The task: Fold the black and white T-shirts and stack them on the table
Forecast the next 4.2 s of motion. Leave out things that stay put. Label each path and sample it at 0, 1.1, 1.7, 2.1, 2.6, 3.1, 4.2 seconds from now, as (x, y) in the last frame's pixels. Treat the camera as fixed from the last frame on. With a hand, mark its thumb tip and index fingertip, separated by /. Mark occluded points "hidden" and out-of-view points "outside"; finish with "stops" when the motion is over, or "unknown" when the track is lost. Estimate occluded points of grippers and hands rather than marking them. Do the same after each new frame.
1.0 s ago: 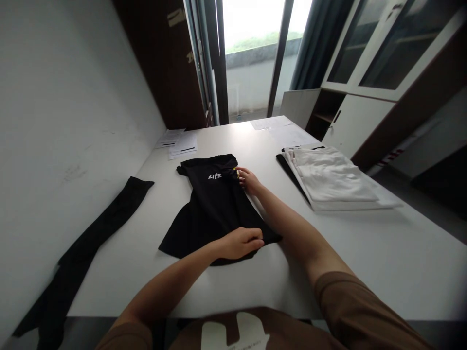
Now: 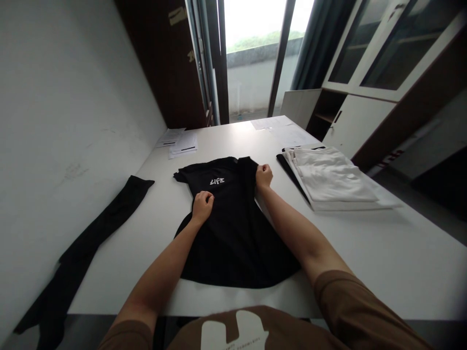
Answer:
left hand: (211, 197)/(213, 199) (214, 199)/(216, 200) (248, 226)/(251, 220) (280, 288)/(285, 252) (281, 282)/(277, 274) (274, 270)/(282, 254) (188, 202)/(187, 196)
right hand: (261, 166)/(257, 169) (260, 161)/(262, 154) (262, 167)/(258, 162) (258, 166)/(255, 163) (260, 165)/(258, 163) (271, 164)/(268, 163) (244, 176)/(246, 170)

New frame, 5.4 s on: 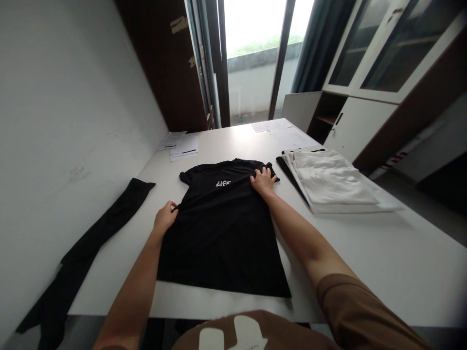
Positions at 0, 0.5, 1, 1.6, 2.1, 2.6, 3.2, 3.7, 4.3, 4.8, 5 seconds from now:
black T-shirt with white LIFE print: (223, 224) (220, 225) (219, 225) (223, 226) (216, 226) (215, 226) (214, 226) (213, 227) (213, 222) (213, 219) (213, 217)
left hand: (177, 210)/(177, 208) (167, 216)/(162, 220) (180, 190)/(177, 189) (188, 180)/(182, 172) (169, 179)/(165, 173) (171, 174)/(170, 172) (166, 177)/(164, 173) (182, 173)/(179, 171) (181, 168)/(180, 167) (235, 190)/(236, 189) (256, 218)/(256, 211)
right hand: (252, 176)/(255, 171) (265, 174)/(268, 168) (264, 173)/(265, 169) (268, 170)/(267, 166) (260, 167)/(254, 163) (250, 164)/(257, 159) (255, 162)/(256, 161) (255, 164)/(256, 161) (251, 169)/(250, 161) stops

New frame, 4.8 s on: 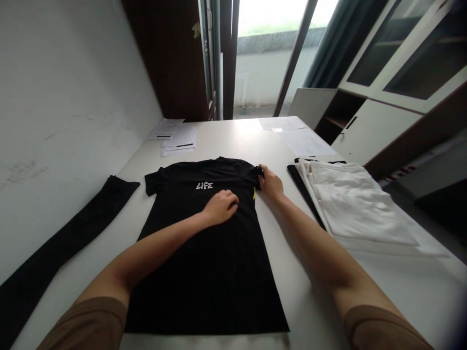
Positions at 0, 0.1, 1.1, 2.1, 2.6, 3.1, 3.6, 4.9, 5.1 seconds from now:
black T-shirt with white LIFE print: (207, 239) (207, 238) (204, 253) (203, 253) (204, 251) (202, 250) (204, 250) (205, 255) (205, 257)
left hand: (237, 206)/(239, 204) (264, 253)/(263, 240) (272, 304)/(280, 303) (262, 289)/(267, 256) (261, 288)/(267, 256) (260, 286)/(267, 256) (260, 286)/(267, 257) (284, 308)/(281, 266) (287, 323)/(291, 292)
right hand: (260, 176)/(260, 165) (259, 177)/(260, 166) (274, 176)/(270, 176) (279, 173)/(275, 171) (245, 188)/(244, 184) (255, 182)/(256, 176) (248, 186)/(249, 180) (242, 184)/(248, 174) (242, 184)/(247, 174)

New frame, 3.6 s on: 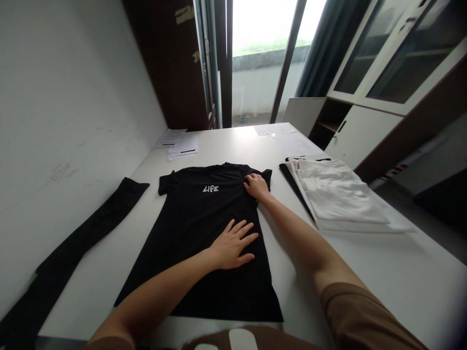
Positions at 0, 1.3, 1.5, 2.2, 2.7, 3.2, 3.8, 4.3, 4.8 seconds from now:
black T-shirt with white LIFE print: (207, 236) (208, 241) (208, 243) (209, 242) (211, 243) (213, 241) (213, 243) (216, 239) (214, 237)
left hand: (255, 259)/(260, 236) (274, 271)/(271, 241) (276, 283)/(280, 261) (280, 291)/(279, 293) (277, 290)/(283, 287) (220, 195)/(223, 196) (208, 177)/(205, 173) (209, 168)/(208, 168) (207, 170)/(206, 169)

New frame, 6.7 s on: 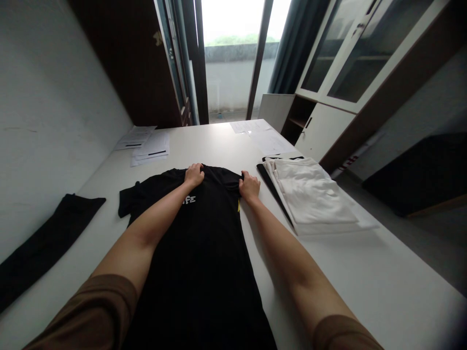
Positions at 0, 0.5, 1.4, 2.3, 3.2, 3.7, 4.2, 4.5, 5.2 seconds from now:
black T-shirt with white LIFE print: (191, 251) (189, 254) (188, 257) (190, 258) (188, 260) (188, 258) (189, 246) (188, 249) (188, 250)
left hand: (203, 172)/(204, 168) (230, 190)/(231, 182) (226, 188)/(223, 178) (122, 195)/(120, 195) (140, 228)/(142, 221) (141, 231)/(142, 220) stops
right hand: (241, 179)/(243, 172) (242, 176)/(247, 170) (235, 188)/(232, 181) (228, 195)/(230, 187) (231, 196)/(231, 188) (242, 191)/(246, 186) (242, 192)/(242, 186) (240, 191)/(238, 188) (241, 191)/(239, 190)

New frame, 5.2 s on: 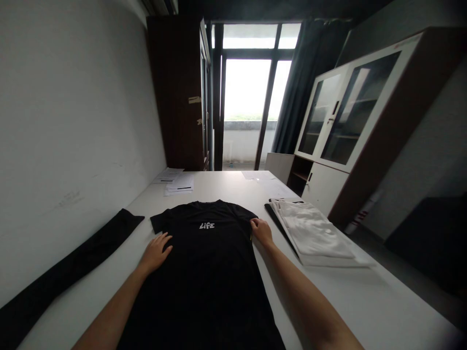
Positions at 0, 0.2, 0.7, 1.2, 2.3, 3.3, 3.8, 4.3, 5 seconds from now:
right hand: (253, 222)/(251, 222) (253, 221)/(251, 222) (250, 222)/(251, 216) (250, 222)/(250, 219) (243, 225)/(243, 216) stops

